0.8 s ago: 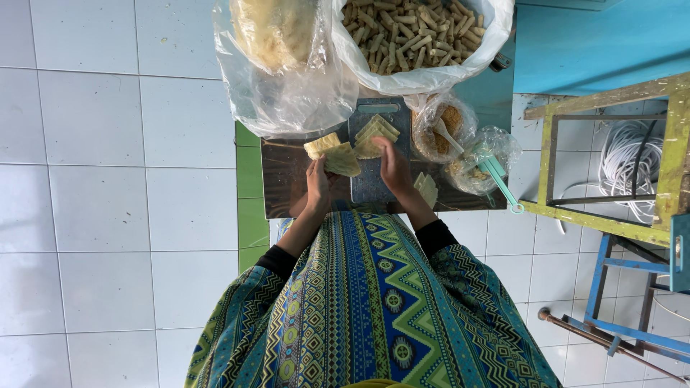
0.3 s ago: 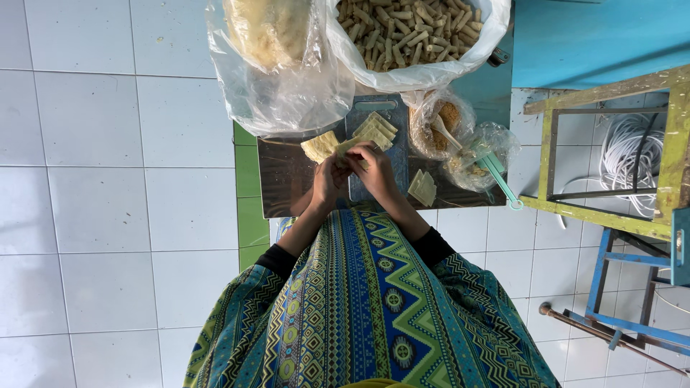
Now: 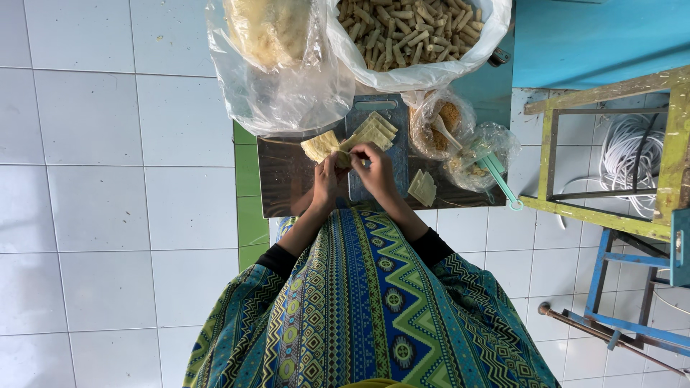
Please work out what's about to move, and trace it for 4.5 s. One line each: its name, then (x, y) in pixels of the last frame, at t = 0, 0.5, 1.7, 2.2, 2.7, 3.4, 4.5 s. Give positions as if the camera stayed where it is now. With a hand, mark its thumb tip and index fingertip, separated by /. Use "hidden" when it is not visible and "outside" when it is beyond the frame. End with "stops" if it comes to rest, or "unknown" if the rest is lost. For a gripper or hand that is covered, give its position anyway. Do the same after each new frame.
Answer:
thin square pastry wrapper: hidden hidden hidden hidden hidden (361, 150) (411, 141)
left hand: (332, 150)/(346, 150) (324, 152)/(336, 152) (316, 154)/(328, 152) (319, 153)/(331, 151) (328, 151)/(350, 157) (338, 155)/(342, 142) (323, 160)/(330, 150)
right hand: (351, 152)/(351, 150) (382, 140)/(370, 141) (375, 158)/(366, 143) (370, 151)/(370, 140) (351, 161)/(354, 155) (374, 144)/(367, 144) (410, 135)/(410, 134)

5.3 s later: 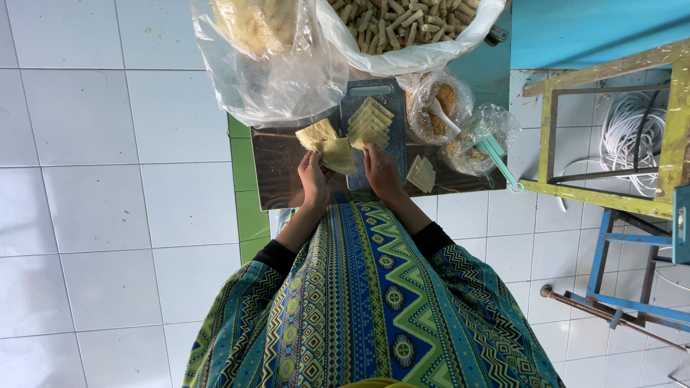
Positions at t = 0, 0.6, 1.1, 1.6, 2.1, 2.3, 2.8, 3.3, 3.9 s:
stack of pale yellow pastry wrappers: (337, 155) (342, 144) (346, 148) (341, 149) (334, 149) (335, 150) (342, 151) (352, 143) (356, 148)
thin square pastry wrapper: hidden hidden (357, 143) (371, 141) (365, 144) (368, 136) stops
left hand: (318, 149)/(322, 141) (331, 145)/(328, 142) (338, 146)/(342, 147) (320, 147)/(326, 146) (311, 148)/(315, 148) (310, 148)/(315, 149) (318, 148)/(321, 150) (349, 159)/(350, 153) (347, 153)/(352, 146)
right hand: (364, 152)/(364, 142) (361, 146)/(363, 141) (363, 140)/(362, 138) (394, 133)/(386, 131) (373, 149)/(371, 141) (368, 158)/(363, 148) (366, 164)/(365, 151) (360, 156)/(362, 148) (363, 153)/(361, 146)

